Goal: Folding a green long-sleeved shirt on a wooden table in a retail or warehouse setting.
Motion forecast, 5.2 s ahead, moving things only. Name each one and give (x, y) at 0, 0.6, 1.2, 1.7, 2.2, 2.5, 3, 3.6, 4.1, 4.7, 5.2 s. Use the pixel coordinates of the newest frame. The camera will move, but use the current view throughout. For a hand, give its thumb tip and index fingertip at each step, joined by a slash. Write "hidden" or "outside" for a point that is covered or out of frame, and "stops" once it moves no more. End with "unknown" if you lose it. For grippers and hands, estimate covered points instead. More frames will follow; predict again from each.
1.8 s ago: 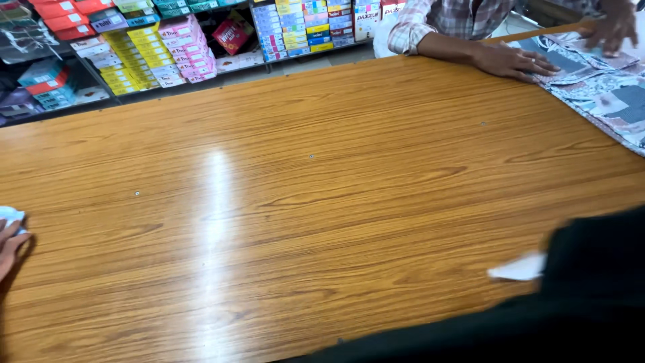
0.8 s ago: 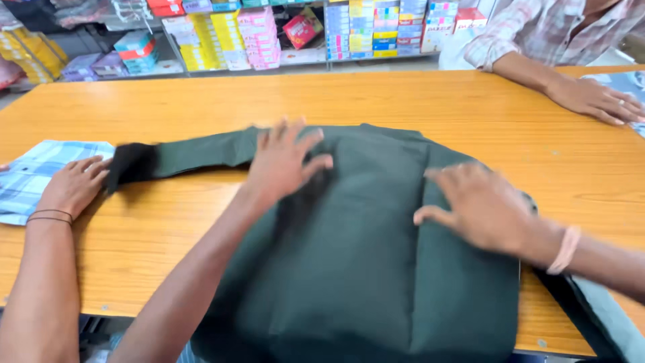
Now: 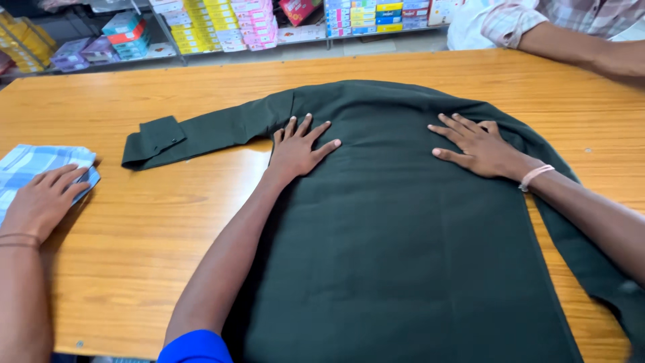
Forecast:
dark green long-sleeved shirt: (388, 217) (398, 225) (394, 223) (389, 215) (384, 227) (381, 219) (389, 201) (390, 199) (369, 198) (375, 195) (370, 203)
left hand: (336, 145)/(326, 122) (405, 177)/(407, 156) outside/(550, 335) outside/(539, 333) outside (514, 357)/(562, 345) (507, 340)/(561, 338) (552, 338)/(572, 322) (448, 320)/(429, 305) (443, 301)/(453, 283) (363, 98)/(354, 99)
right hand: (440, 155)/(433, 127) (446, 141)/(445, 134) (458, 144)/(447, 124) (606, 225)/(613, 201) unknown

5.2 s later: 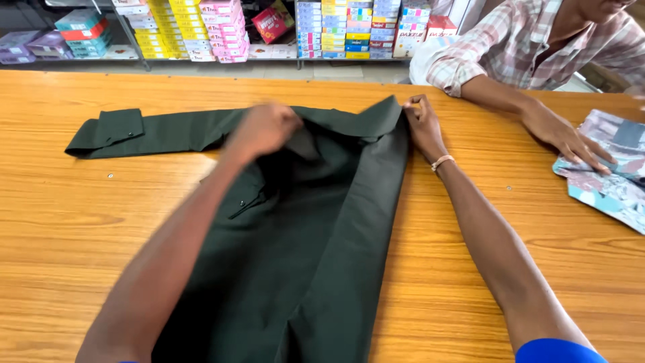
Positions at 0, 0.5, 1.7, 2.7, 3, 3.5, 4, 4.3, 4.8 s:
dark green long-sleeved shirt: (302, 227) (296, 231) (319, 230) (333, 230) (337, 222) (333, 228) (338, 223) (349, 222) (348, 229)
left hand: (296, 120)/(289, 120) (304, 156)/(296, 152) outside outside outside outside outside outside outside
right hand: (406, 102)/(411, 103) (399, 107)/(406, 121) (400, 64)/(405, 70) (361, 127)/(372, 101) (364, 123)/(381, 100) (373, 128)/(388, 108) (381, 133)/(395, 109) (384, 126)/(405, 115) (384, 117)/(405, 97)

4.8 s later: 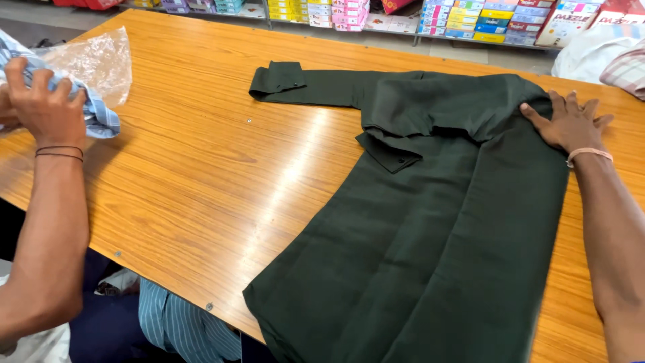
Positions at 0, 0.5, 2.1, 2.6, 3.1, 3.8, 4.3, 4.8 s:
dark green long-sleeved shirt: (438, 217) (427, 200) (434, 203) (436, 208) (442, 193) (454, 195) (456, 202) (445, 195)
left hand: (65, 92)/(69, 76) (291, 173)/(285, 172) unknown
right hand: (519, 106)/(552, 88) (519, 100)/(542, 95) (548, 103)/(545, 90) (539, 104)/(556, 95) (532, 113)/(553, 97) (519, 121)/(537, 117) (526, 121)/(543, 116) (516, 138)/(525, 123)

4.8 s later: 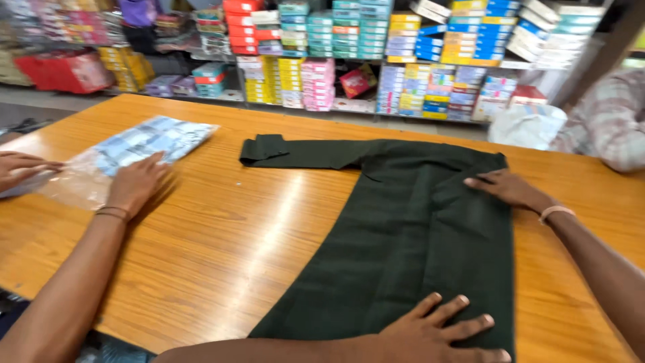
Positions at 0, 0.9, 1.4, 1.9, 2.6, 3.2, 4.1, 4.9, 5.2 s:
dark green long-sleeved shirt: (418, 242) (423, 256) (418, 263) (423, 270) (423, 273) (423, 273) (428, 239) (443, 273) (449, 270)
left hand: outside/(502, 360) outside/(506, 339) outside outside/(496, 328) (332, 227)/(330, 199) (325, 211)/(317, 190) (368, 238)/(358, 215) (370, 288)/(382, 226) (375, 328)/(418, 315)
right hand: (473, 190)/(478, 178) (484, 204)/(499, 189) (487, 203)/(503, 190) (492, 198)/(508, 189) (496, 200)/(511, 191) (504, 194)/(517, 185) (281, 162)/(288, 150) (584, 146)/(567, 145) (606, 155)/(590, 153)

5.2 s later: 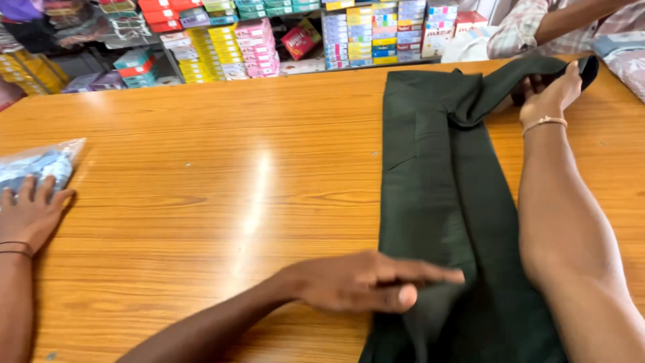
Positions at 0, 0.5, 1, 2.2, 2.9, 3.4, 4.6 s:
dark green long-sleeved shirt: (453, 212) (452, 219) (445, 223) (444, 227) (448, 234) (448, 226) (435, 220)
left hand: (413, 296)/(448, 268) outside/(469, 341) (395, 246)/(384, 179) outside/(481, 312) outside outside outside/(458, 343)
right hand: (575, 63)/(558, 64) (562, 24)/(541, 20) (545, 51)/(508, 29) (440, 124)/(444, 108) (438, 121)/(444, 118) (437, 126)/(446, 116) (432, 107)/(440, 101)

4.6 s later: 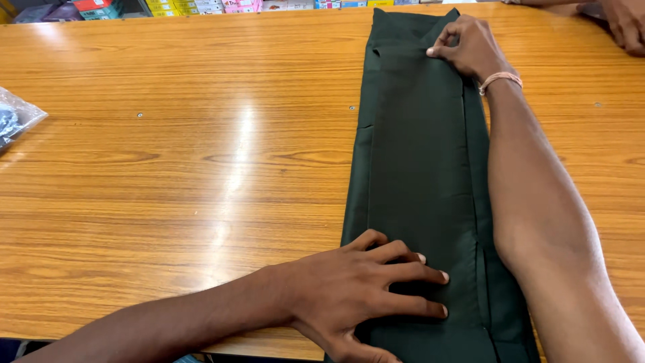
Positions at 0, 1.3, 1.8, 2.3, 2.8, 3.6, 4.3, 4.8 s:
dark green long-sleeved shirt: (423, 182) (429, 190) (435, 193) (431, 185) (428, 189) (433, 205) (421, 206) (423, 143)
left hand: outside/(437, 313) (405, 358)/(447, 270) outside/(449, 280) outside/(441, 277) outside outside/(483, 360) outside (427, 113)/(424, 76)
right hand: (431, 54)/(440, 48) (394, 69)/(420, 60) (458, 196)/(461, 134) (452, 203)/(450, 137) (452, 203)/(447, 141) (448, 193)/(444, 136) (440, 195)/(428, 154) (521, 176)/(502, 156)

